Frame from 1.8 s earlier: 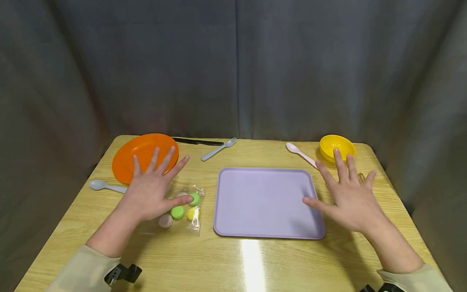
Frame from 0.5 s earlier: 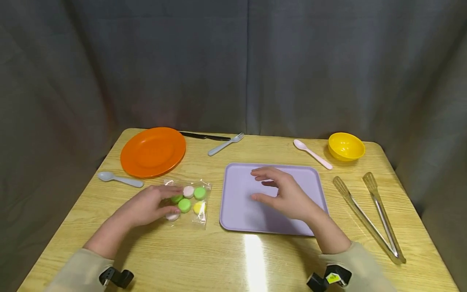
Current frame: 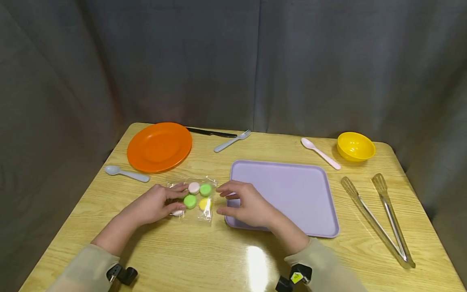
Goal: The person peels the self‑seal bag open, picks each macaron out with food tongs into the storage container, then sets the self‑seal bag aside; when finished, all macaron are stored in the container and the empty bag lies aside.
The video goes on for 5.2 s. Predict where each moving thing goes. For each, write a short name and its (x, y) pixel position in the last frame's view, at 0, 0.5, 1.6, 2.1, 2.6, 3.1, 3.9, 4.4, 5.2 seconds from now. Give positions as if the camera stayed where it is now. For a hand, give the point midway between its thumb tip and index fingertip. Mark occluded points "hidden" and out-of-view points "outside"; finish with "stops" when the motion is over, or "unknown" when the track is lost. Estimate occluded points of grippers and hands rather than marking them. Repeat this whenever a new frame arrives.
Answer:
left hand: (191, 197) (191, 196) (190, 197) (191, 198) (191, 198) (191, 198) (188, 198) (185, 197) (180, 192)
right hand: (218, 199) (203, 215) (208, 203) (220, 199) (221, 192) (217, 184) (216, 201) (213, 198) (217, 199)

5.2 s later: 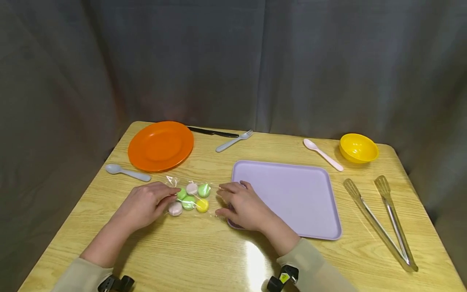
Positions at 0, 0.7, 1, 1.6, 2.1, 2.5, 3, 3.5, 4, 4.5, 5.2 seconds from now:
metal food tongs: (384, 222) (384, 222) (384, 222) (384, 222) (383, 217) (366, 207) (300, 206) (248, 205) (241, 198) (238, 197) (259, 193)
green macaron: (204, 191) (204, 191) (204, 191) (204, 191) (204, 191) (204, 191) (204, 191) (204, 191) (204, 191) (204, 191) (224, 186)
right hand: (219, 199) (295, 191) (344, 196) (384, 208) (377, 214) (361, 208) (300, 207) (255, 208) (246, 200) (242, 199) (263, 197)

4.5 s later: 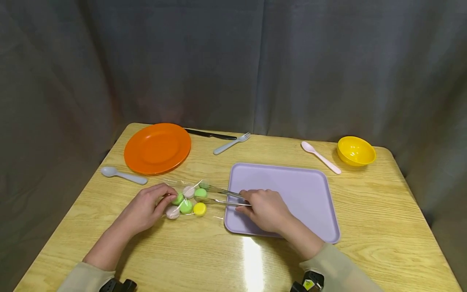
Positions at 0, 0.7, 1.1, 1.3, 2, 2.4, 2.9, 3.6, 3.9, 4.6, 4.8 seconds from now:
metal food tongs: (236, 200) (257, 196) (281, 189) (289, 189) (288, 193) (263, 204) (238, 207) (239, 207) (258, 202) (311, 189) (312, 190)
green macaron: (201, 194) (221, 189) (245, 176) (254, 175) (258, 177) stops
yellow macaron: (199, 209) (199, 209) (199, 209) (199, 209) (199, 209) (199, 209) (199, 209) (203, 206) (220, 198) (272, 175) (276, 177)
right hand: (240, 202) (261, 200) (282, 192) (288, 192) (286, 195) (264, 206) (242, 206) (243, 207) (262, 206) (306, 192) (308, 190)

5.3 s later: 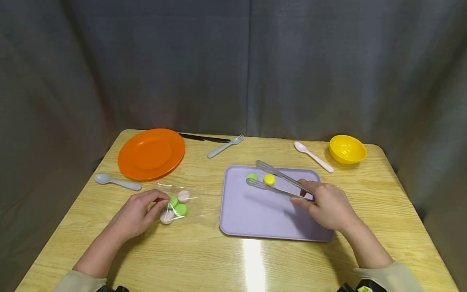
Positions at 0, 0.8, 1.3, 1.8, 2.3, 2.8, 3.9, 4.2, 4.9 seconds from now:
metal food tongs: (293, 190) (229, 203) (219, 200) (212, 200) (227, 200) (265, 200) (329, 197) (327, 196) (260, 202)
pale pink macaron: (184, 195) (184, 195) (184, 195) (178, 195) (190, 194) (224, 189) (291, 180) stops
right hand: (291, 193) (234, 207) (222, 203) (218, 204) (233, 205) (268, 206) (323, 198) (321, 200) (266, 208)

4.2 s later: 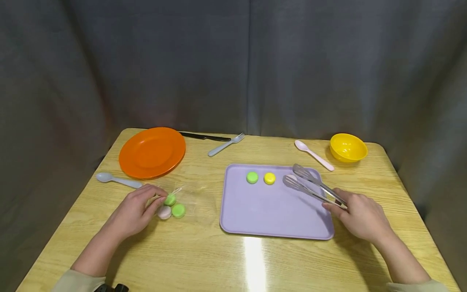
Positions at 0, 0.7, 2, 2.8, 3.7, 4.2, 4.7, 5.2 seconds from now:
metal food tongs: (327, 195) (260, 201) (215, 206) (247, 200) (286, 203) (263, 199) (227, 203) (210, 201)
green macaron: (178, 210) (178, 210) (178, 209) (208, 198) (248, 196) stops
right hand: (321, 199) (266, 207) (226, 209) (252, 204) (288, 207) (266, 205) (231, 203) (216, 204)

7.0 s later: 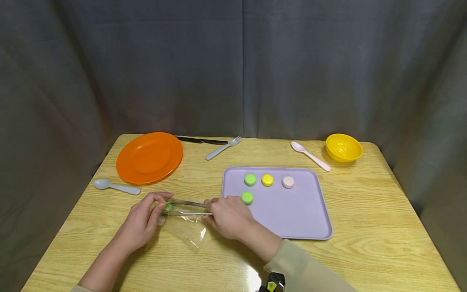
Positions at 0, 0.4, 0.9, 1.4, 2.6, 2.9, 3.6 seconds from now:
clear self-seal plastic bag: (182, 220) (183, 212) (181, 208) (180, 206) (182, 205) stops
metal food tongs: (201, 209) (212, 209) (235, 206) (267, 199) (313, 209) (307, 206) (259, 202)
green macaron: (167, 208) (174, 208) (194, 203) (228, 190) (270, 199) (271, 199) hidden
right hand: (209, 210) (220, 210) (238, 206) (272, 204) (310, 211) (305, 211) (263, 204)

